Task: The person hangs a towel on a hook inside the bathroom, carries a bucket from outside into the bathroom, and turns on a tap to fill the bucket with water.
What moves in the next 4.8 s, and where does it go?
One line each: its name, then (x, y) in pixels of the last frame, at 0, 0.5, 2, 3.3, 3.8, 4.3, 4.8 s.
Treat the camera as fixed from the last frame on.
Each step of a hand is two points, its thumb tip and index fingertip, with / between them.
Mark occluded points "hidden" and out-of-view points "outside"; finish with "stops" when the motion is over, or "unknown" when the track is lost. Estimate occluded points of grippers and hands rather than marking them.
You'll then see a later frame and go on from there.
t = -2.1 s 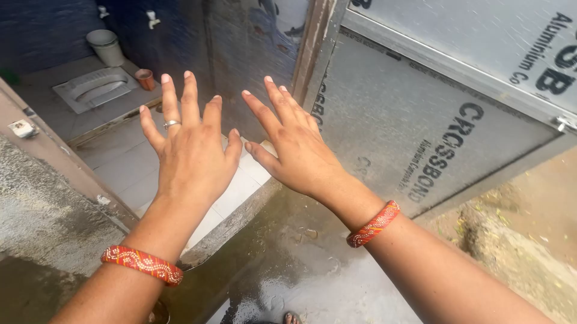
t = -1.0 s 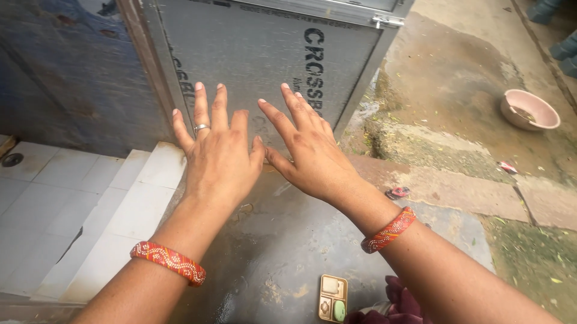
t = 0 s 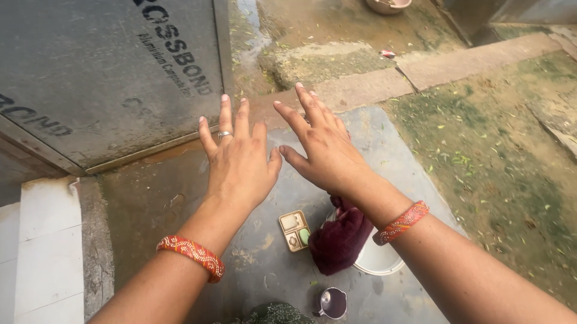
maroon towel: (339, 238) (339, 238) (339, 238) (404, 200) (480, 196) (350, 75) (154, 101)
left hand: (276, 152)/(260, 137) (296, 166)/(294, 136) (355, 215)/(359, 184) (356, 186)/(348, 185) (393, 168)/(362, 168) (346, 37)/(329, 40) outside
right hand: (282, 151)/(279, 104) (318, 176)/(321, 141) (369, 206)/(382, 186) (395, 201)/(384, 197) (421, 157)/(413, 155) (371, 24)/(375, 20) (255, 32)/outside

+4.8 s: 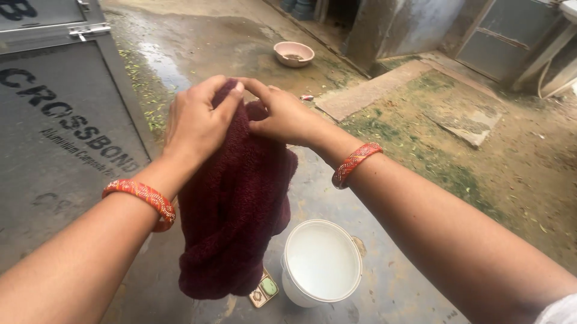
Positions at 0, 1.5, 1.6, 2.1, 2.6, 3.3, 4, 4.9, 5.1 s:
maroon towel: (234, 193) (211, 166) (181, 185) outside outside outside hidden hidden hidden
left hand: (240, 85)/(235, 83) (139, 41)/(142, 38) (102, 30)/(93, 17) outside outside unknown
right hand: (250, 124)/(236, 80) (197, 55)/(182, 20) (161, 58)/(148, 26) outside outside unknown

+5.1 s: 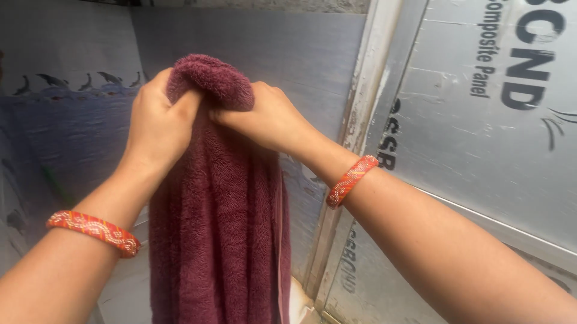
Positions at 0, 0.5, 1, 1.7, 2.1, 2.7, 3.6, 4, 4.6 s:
maroon towel: (220, 202) (192, 164) (167, 145) (183, 134) (185, 133) (170, 124) (126, 91) (109, 84) (105, 83)
left hand: (200, 81)/(199, 81) (167, 48)/(164, 46) (139, 30)/(132, 29) (149, 31)/(143, 26) (157, 41)/(149, 38) (165, 62)/(161, 49) (114, 49)/(104, 37) (65, 27)/(73, 32) (61, 18)/(67, 20)
right hand: (217, 114)/(222, 107) (193, 63)/(194, 64) (148, 54)/(150, 48) (165, 39)/(156, 28) (171, 47)/(162, 35) (168, 48)/(159, 37) (109, 18)/(98, 14) (92, 9)/(85, 8) (87, 14)/(80, 10)

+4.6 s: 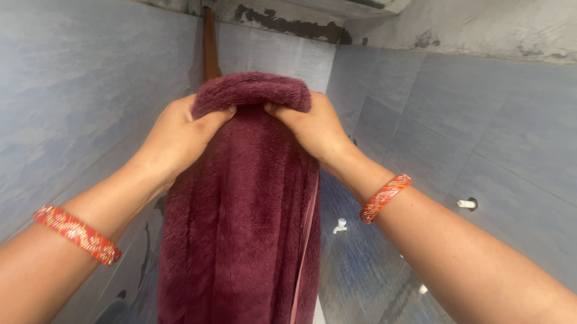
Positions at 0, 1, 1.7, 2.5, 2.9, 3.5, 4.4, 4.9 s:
maroon towel: (243, 207) (210, 174) (207, 163) (202, 157) (203, 160) (192, 146) (156, 81) (140, 60)
left hand: (229, 110)/(240, 109) (197, 94)/(184, 84) (201, 94)/(187, 81) (197, 92)/(184, 77) (198, 100)/(189, 85) (193, 91)/(187, 76) outside outside
right hand: (268, 105)/(263, 96) (226, 94)/(224, 86) (221, 90)/(220, 88) (213, 91)/(212, 90) (217, 104)/(217, 98) (209, 116)/(217, 126) outside outside

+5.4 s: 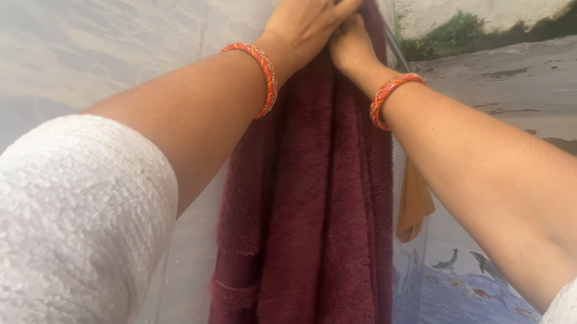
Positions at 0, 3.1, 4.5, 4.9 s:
maroon towel: (311, 180) (321, 197) (329, 224) (344, 242)
left hand: (335, 15)/(342, 5) (327, 40)/(327, 40) (335, 122)/(340, 81) (330, 220)/(302, 173)
right hand: (332, 23)/(335, 17) (345, 41)/(337, 51) (353, 108)/(359, 118) (354, 184)/(361, 172)

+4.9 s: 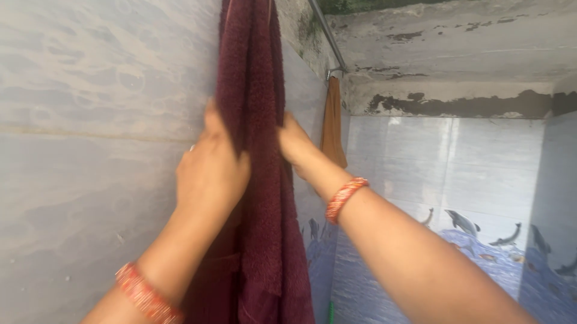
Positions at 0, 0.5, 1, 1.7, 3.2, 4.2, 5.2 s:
maroon towel: (260, 176) (273, 189) (267, 198) (273, 219) (276, 209) stops
left hand: (239, 153)/(206, 107) (263, 195)/(222, 165) (251, 238)/(220, 223) (248, 289)/(222, 261) (260, 316)/(222, 277) outside/(222, 295) outside/(217, 295)
right hand: (268, 121)/(276, 110) (291, 143)/(299, 134) (289, 201)/(290, 193) (296, 223)/(320, 203) (310, 270)/(312, 244) (310, 265)/(319, 243) (308, 259)/(315, 237)

